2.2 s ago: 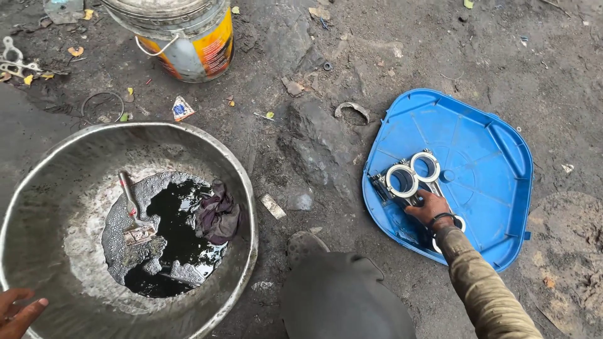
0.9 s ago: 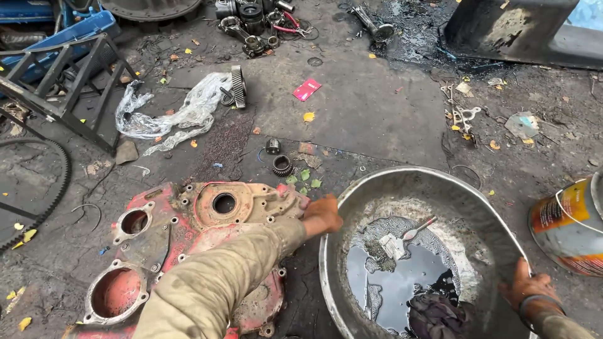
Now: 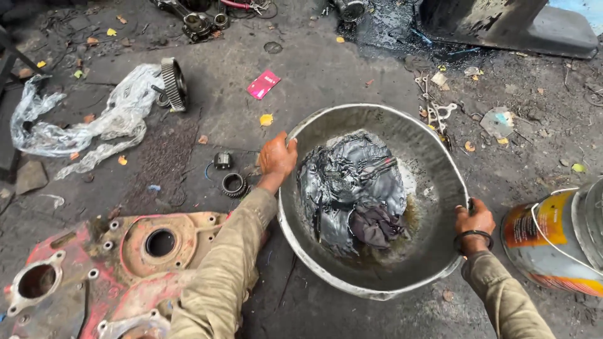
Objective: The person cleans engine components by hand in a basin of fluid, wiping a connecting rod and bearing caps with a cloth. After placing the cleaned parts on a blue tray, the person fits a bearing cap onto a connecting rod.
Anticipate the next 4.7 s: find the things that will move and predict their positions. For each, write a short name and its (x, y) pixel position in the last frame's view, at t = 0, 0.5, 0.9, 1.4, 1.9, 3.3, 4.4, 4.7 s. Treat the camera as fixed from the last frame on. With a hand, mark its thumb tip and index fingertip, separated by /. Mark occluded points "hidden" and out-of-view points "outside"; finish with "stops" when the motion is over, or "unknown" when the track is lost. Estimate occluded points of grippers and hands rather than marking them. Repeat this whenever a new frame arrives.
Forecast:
large round metal basin: (373, 201) (386, 202) (373, 201) (379, 201) (382, 193) (367, 207) stops
dark oily connecting rod: (177, 10) (177, 10) (177, 10) hidden hidden outside (387, 93) (425, 132)
left hand: (295, 140)/(286, 140) (299, 142)/(292, 147) (295, 156)/(287, 160) (287, 166)/(286, 161) (297, 166)/(292, 162) (204, 26)/(189, 4) (391, 54)/(387, 46) (407, 105)/(406, 93)
right hand: (458, 206)/(471, 199) (455, 196)/(470, 192) (446, 189)/(461, 183) (459, 198)/(470, 191) (433, 176)/(451, 164) unknown

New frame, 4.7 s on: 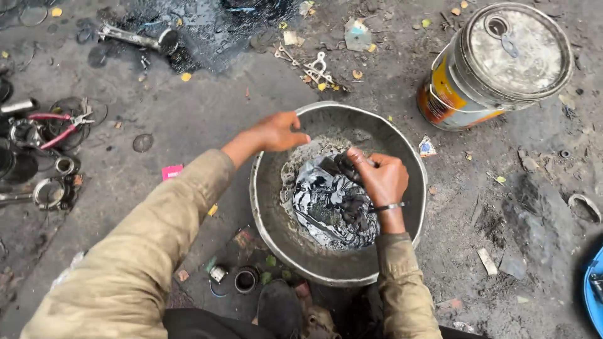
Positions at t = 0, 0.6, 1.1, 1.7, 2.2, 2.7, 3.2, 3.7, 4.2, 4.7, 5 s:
dark oily connecting rod: (347, 168) (339, 177) (335, 178) (343, 197) (344, 186) (335, 178) (338, 180) (347, 178) (340, 184) (329, 181) (330, 188)
left hand: (307, 141)/(296, 129) (335, 175)/(337, 164) (324, 175)/(320, 163) (336, 189)/(329, 180) (335, 174)/(334, 160) (326, 177)/(323, 164) (330, 176)/(326, 168) (339, 177)/(333, 164) (331, 180)/(322, 174) (316, 173)/(315, 168) (316, 180)/(316, 173)
right hand: (354, 152)/(365, 171) (345, 162)/(352, 173) (354, 180)/(358, 173) (363, 191)/(364, 183) (360, 181)/(370, 179) (355, 174)/(358, 167) (364, 173)/(362, 173) (360, 179)/(382, 175) (354, 173)/(367, 173) (342, 170)/(353, 161) (344, 178)/(351, 172)

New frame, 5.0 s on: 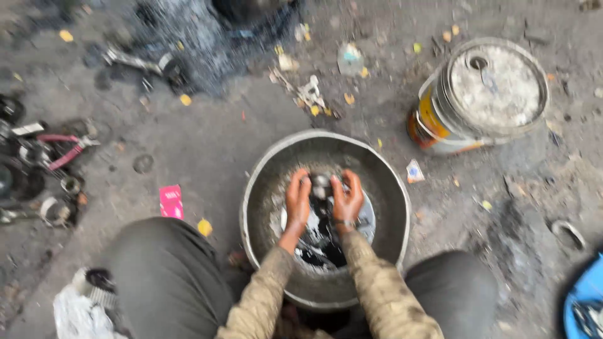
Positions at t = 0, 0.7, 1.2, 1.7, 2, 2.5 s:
dark oily connecting rod: (321, 189) (329, 180) (320, 174) (318, 174) (317, 174) (326, 180)
left hand: (306, 180)/(307, 173) (315, 172)/(307, 161) (304, 158)/(303, 154) (298, 157)/(302, 150) (305, 160)/(294, 157) (317, 167)/(312, 160)
right hand: (335, 178)/(342, 172) (343, 167)/(348, 162) (338, 170)/(337, 163) (331, 169)/(340, 161) (332, 170)/(340, 160) (348, 170)/(357, 162)

